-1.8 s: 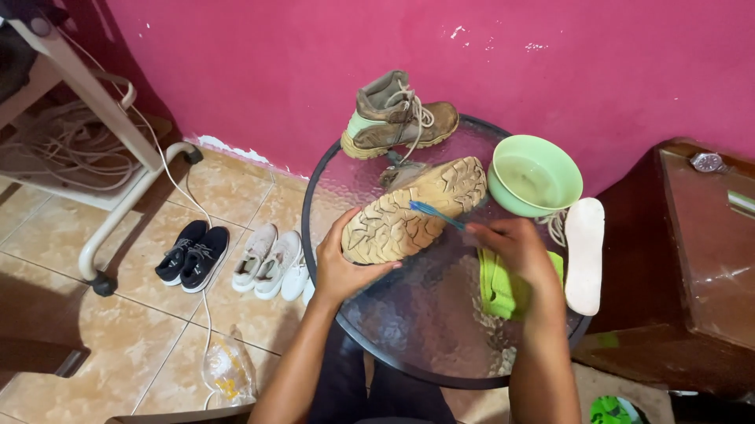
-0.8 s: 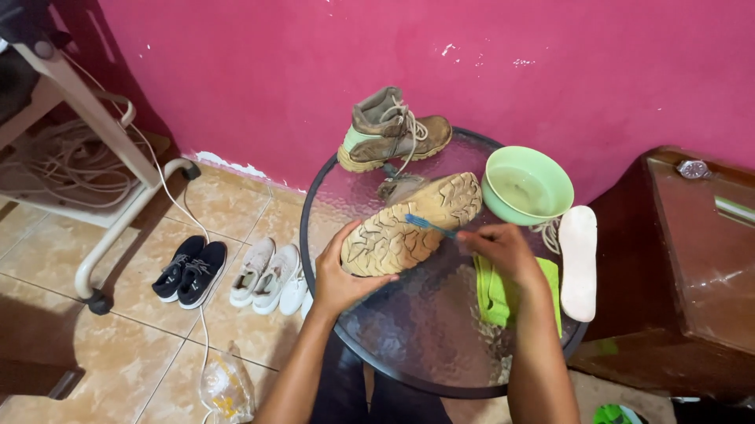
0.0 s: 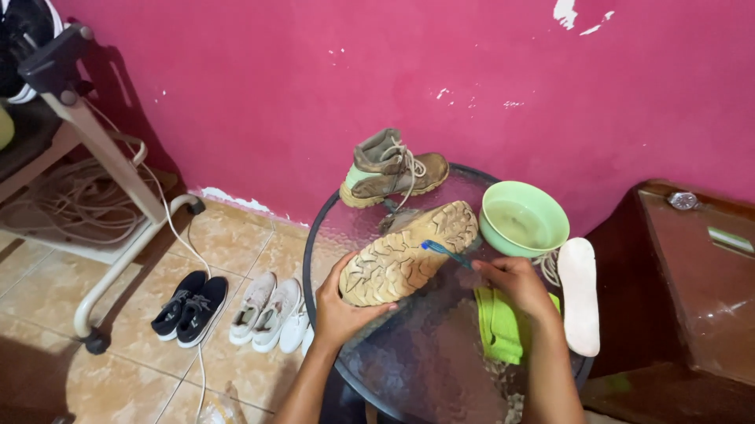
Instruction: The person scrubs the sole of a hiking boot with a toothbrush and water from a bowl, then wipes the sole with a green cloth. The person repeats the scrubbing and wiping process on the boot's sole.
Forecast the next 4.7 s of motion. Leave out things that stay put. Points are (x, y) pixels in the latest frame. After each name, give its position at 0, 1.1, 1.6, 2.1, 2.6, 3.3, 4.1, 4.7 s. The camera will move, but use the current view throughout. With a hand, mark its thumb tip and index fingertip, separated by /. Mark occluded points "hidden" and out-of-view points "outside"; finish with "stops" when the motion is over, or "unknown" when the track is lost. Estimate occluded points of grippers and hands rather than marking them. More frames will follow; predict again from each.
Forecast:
blue toothbrush: (457, 257) (421, 262) (435, 272) (412, 265) (411, 274) (412, 284) (423, 276) (426, 274)
left hand: (393, 308)/(354, 253) (399, 309)/(362, 253) (401, 310)/(365, 255) (403, 309)/(365, 255) (401, 309)/(362, 255) (399, 311)/(358, 254) (406, 316)/(372, 260) (404, 316)/(370, 258)
right hand: (476, 267)/(483, 285) (438, 266)/(456, 287) (462, 283)/(475, 298) (431, 279)/(453, 295) (433, 289)/(452, 308) (439, 293)/(458, 311) (441, 279)/(451, 283) (449, 280)/(458, 287)

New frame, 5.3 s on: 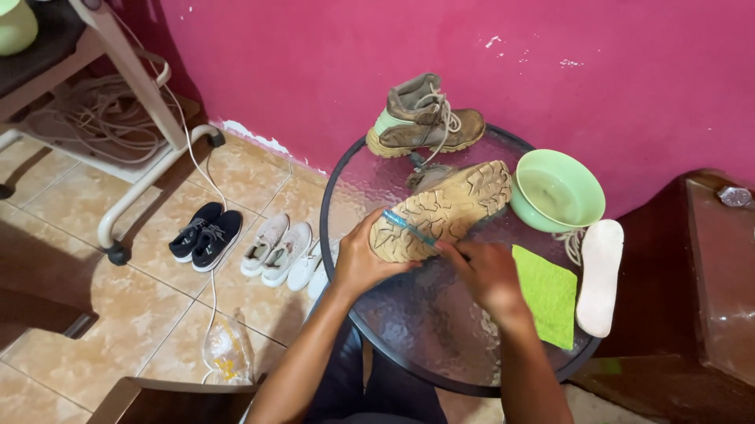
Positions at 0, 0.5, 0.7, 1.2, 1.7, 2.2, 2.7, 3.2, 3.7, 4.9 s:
blue toothbrush: (419, 234) (421, 239) (413, 238) (425, 245) (436, 243) (429, 239) (445, 235) (412, 245) (418, 258) (420, 243)
left hand: (418, 265)/(387, 208) (418, 266)/(387, 209) (418, 266)/(387, 211) (417, 265)/(385, 209) (418, 268)/(388, 210) (419, 270)/(392, 212) (418, 270)/(390, 210) (424, 282)/(398, 216) (418, 273)/(389, 211) (420, 269)/(390, 209)
right hand: (437, 246)/(455, 270) (440, 252)/(459, 273) (429, 251)/(449, 272) (451, 254)/(472, 275) (463, 254)/(477, 268) (453, 248)/(469, 266) (465, 244)/(480, 248) (436, 253)/(451, 273) (443, 265)/(465, 284) (445, 252)/(452, 263)

